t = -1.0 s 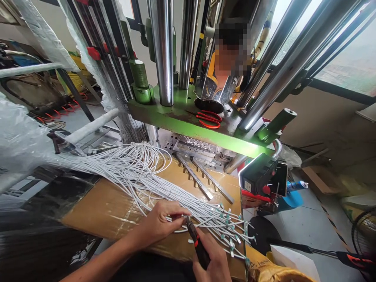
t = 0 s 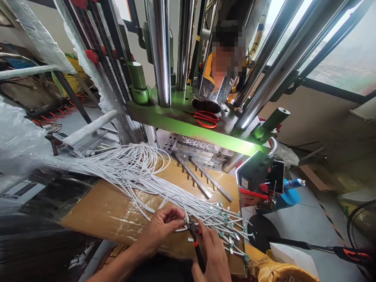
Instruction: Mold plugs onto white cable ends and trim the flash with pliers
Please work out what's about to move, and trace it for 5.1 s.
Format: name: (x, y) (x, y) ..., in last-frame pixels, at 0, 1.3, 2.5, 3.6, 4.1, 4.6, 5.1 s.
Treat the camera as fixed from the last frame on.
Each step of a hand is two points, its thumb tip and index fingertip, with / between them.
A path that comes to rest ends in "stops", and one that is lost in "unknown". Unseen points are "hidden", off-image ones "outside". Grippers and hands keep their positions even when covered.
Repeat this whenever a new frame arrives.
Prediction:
red and black cutting pliers: (196, 242) (200, 241) (199, 241) (235, 253) (219, 237) (203, 221) (206, 220)
single white cable: (175, 217) (177, 214) (177, 216) (182, 224) (177, 203) (180, 211) (185, 217)
left hand: (185, 221)/(182, 218) (185, 215)/(192, 217) (188, 219)/(191, 216) (178, 225)/(170, 252) (178, 196)/(179, 204) (177, 205)/(179, 219) (187, 224)/(194, 226)
right hand: (201, 264)/(200, 220) (201, 258)/(195, 226) (197, 252)/(192, 229) (218, 255)/(218, 237) unknown

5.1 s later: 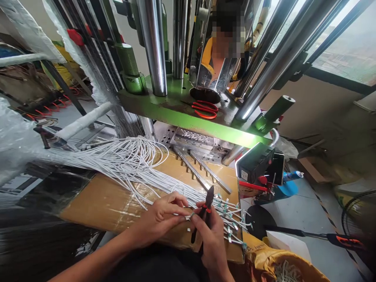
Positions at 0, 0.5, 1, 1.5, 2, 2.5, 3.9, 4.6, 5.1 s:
red and black cutting pliers: (205, 211) (201, 212) (197, 226) (204, 218) (197, 212) (200, 215) (195, 226) (204, 226) (201, 209)
single white cable: (184, 209) (181, 204) (179, 206) stops
left hand: (186, 216)/(193, 218) (185, 211)/(188, 213) (185, 212)/(188, 215) (186, 213)/(188, 214) (182, 211)/(183, 217) (185, 208)/(186, 211) (180, 208)/(186, 207) (182, 206)/(186, 206) (184, 209)/(187, 214)
right hand: (194, 214)/(197, 206) (191, 220)/(192, 208) (199, 232)/(196, 211) (196, 224)/(194, 212) (187, 217)/(188, 208) (196, 218)/(196, 206) (196, 231)/(197, 210) (198, 230)/(197, 216) (193, 212)/(196, 203)

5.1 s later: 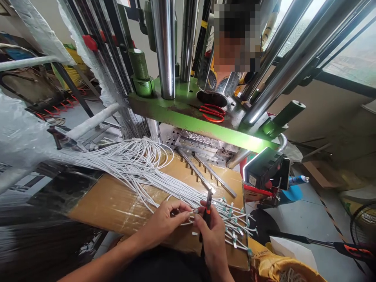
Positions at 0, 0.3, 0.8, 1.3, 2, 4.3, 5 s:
red and black cutting pliers: (207, 213) (200, 228) (203, 232) (212, 211) (199, 223) (225, 180) (225, 180)
single white cable: (183, 210) (181, 208) (183, 209) (183, 211) (181, 205) (162, 208) (186, 207)
left hand: (191, 213)/(193, 217) (189, 209)/(192, 211) (189, 210)/(192, 212) (191, 215)/(191, 226) (190, 203)/(191, 207) (156, 211)/(154, 216) (164, 200)/(161, 206)
right hand: (199, 215)/(202, 206) (202, 233)/(202, 215) (201, 232)/(200, 217) (199, 210)/(202, 204) (200, 225)/(200, 208) unknown

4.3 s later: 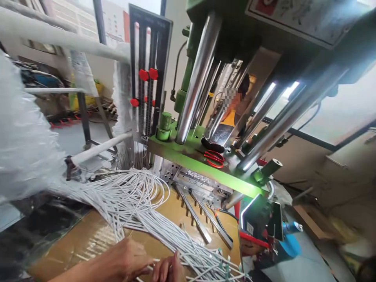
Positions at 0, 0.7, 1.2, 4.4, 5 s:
single white cable: (153, 262) (180, 261) hidden hidden hidden
left hand: (146, 266)/(141, 274) (156, 249)/(151, 259) (173, 198)/(184, 200) outside outside/(70, 281)

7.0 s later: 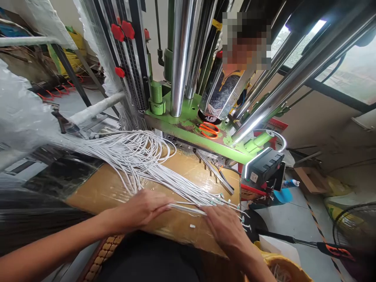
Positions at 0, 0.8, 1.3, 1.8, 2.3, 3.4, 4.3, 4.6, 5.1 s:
metal fixture bar with pegs: (214, 172) (214, 172) (211, 168) (197, 183) (195, 187) stops
small bunch of white cables: (181, 207) (166, 238) (156, 227) (159, 225) (167, 219) (161, 216) (162, 212) stops
left hand: (170, 210)/(178, 209) (190, 223)/(188, 236) (183, 201)/(182, 205) (181, 209)/(189, 212) (183, 210)/(193, 213) (183, 199)/(190, 199) (184, 191)/(186, 186) (172, 184)/(174, 179) (182, 187)/(189, 188)
right hand: (207, 216)/(202, 212) (194, 216)/(191, 193) (225, 185)/(222, 182) (194, 205)/(193, 194) (194, 206)/(196, 189) (190, 209)/(196, 192) stops

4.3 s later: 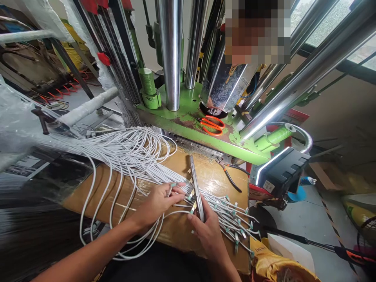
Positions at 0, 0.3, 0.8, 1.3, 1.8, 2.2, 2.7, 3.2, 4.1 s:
left hand: (184, 195)/(187, 189) (171, 187)/(174, 181) (183, 191)/(191, 190) (181, 192)/(191, 189) (180, 193)/(191, 190) (184, 189)/(193, 188) (167, 171)/(169, 165) (186, 183)/(192, 183) (191, 182)/(194, 181)
right hand: (191, 214)/(195, 193) (191, 215)/(196, 193) (191, 214)/(196, 192) (191, 214)/(196, 192) (190, 214)/(195, 191) (191, 215)/(195, 192) (195, 216)/(200, 193) (199, 216)/(203, 194) (200, 215)/(205, 192)

